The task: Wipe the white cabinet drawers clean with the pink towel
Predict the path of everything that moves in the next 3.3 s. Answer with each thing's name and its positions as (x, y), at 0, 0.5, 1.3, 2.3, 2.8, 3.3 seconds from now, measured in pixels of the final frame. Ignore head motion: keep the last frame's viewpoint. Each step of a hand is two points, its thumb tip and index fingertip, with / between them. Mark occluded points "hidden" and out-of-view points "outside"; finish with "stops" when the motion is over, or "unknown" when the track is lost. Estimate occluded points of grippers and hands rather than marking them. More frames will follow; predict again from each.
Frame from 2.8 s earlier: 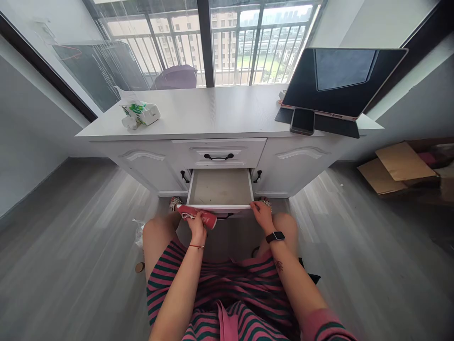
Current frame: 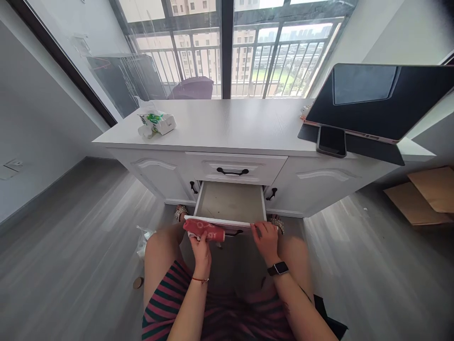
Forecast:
pink towel: (204, 230) (205, 245) (205, 267) (202, 294) (180, 267) (187, 265)
white drawer with black handle: (226, 228) (230, 218) (229, 191) (227, 194) stops
left hand: (207, 230)/(197, 225) (196, 244)/(191, 237) (196, 254)/(194, 247) (178, 270)/(182, 254) (148, 265)/(145, 258) (163, 278)/(157, 262)
right hand: (251, 225)/(252, 228) (236, 218)/(234, 219) (235, 196)/(238, 188) (210, 285)/(210, 254) (216, 237)/(197, 223) (212, 262)/(208, 258)

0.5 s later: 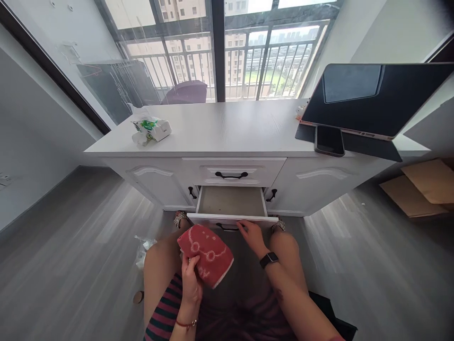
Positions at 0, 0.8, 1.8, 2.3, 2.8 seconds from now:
pink towel: (207, 254) (209, 278) (208, 311) (183, 284) (190, 279)
white drawer with black handle: (231, 224) (229, 195) (227, 199) stops
left hand: (199, 254)/(193, 246) (199, 265)/(196, 257) (181, 286)/(184, 267) (147, 284)/(144, 276) (165, 297)/(157, 279)
right hand: (238, 223)/(235, 224) (235, 200)/(237, 191) (215, 302)/(214, 266) (219, 248)/(198, 233) (217, 274)/(212, 268)

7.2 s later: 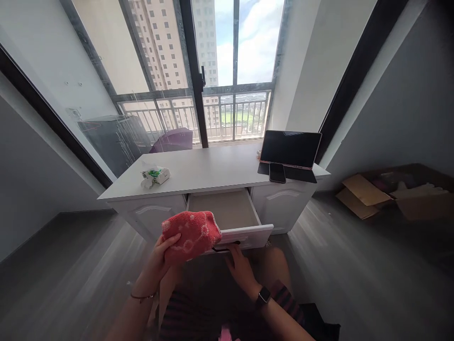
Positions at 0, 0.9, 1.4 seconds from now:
pink towel: (190, 235) (206, 212) (236, 208)
left hand: (179, 236)/(179, 227) (209, 208)/(205, 203) (220, 214)/(228, 212)

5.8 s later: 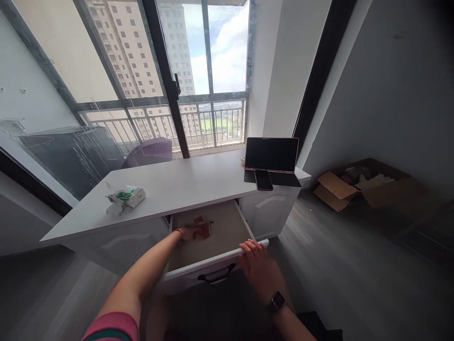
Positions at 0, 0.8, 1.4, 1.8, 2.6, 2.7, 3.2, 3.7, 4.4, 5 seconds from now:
pink towel: hidden (190, 253) (136, 336) (177, 305) (234, 261) (239, 260) (241, 272) (178, 303) (227, 268) (197, 278)
right hand: (243, 254)/(240, 246) (244, 260)/(240, 247) (221, 293)/(213, 279) (240, 272)/(237, 257) (264, 244)/(255, 242) stops

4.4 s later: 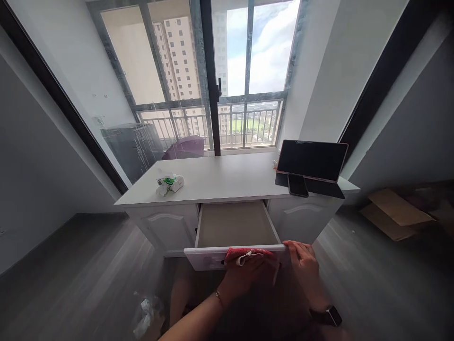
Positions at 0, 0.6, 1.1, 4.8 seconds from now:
pink towel: (251, 260) (221, 261) (210, 266) outside
white drawer with black handle: (236, 258) (238, 257) (237, 258) (234, 216)
left hand: (255, 276)/(267, 262) (222, 274)/(238, 262) (215, 276)/(209, 260) outside
right hand: (290, 245)/(283, 245) (290, 244)/(283, 245) (290, 245)/(283, 245) outside

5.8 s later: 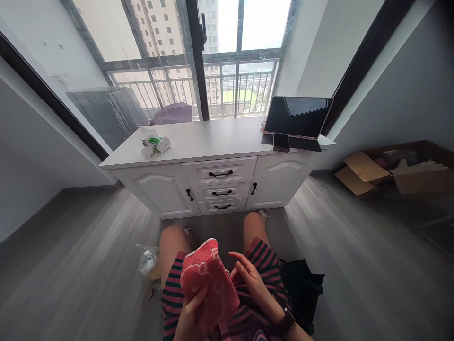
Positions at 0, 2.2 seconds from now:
pink towel: (209, 286) (224, 269)
white drawer with black handle: (221, 192) (224, 211)
left hand: (207, 286)/(210, 275) (200, 218)/(205, 217)
right hand: (236, 262)/(228, 255) (231, 223)/(225, 220)

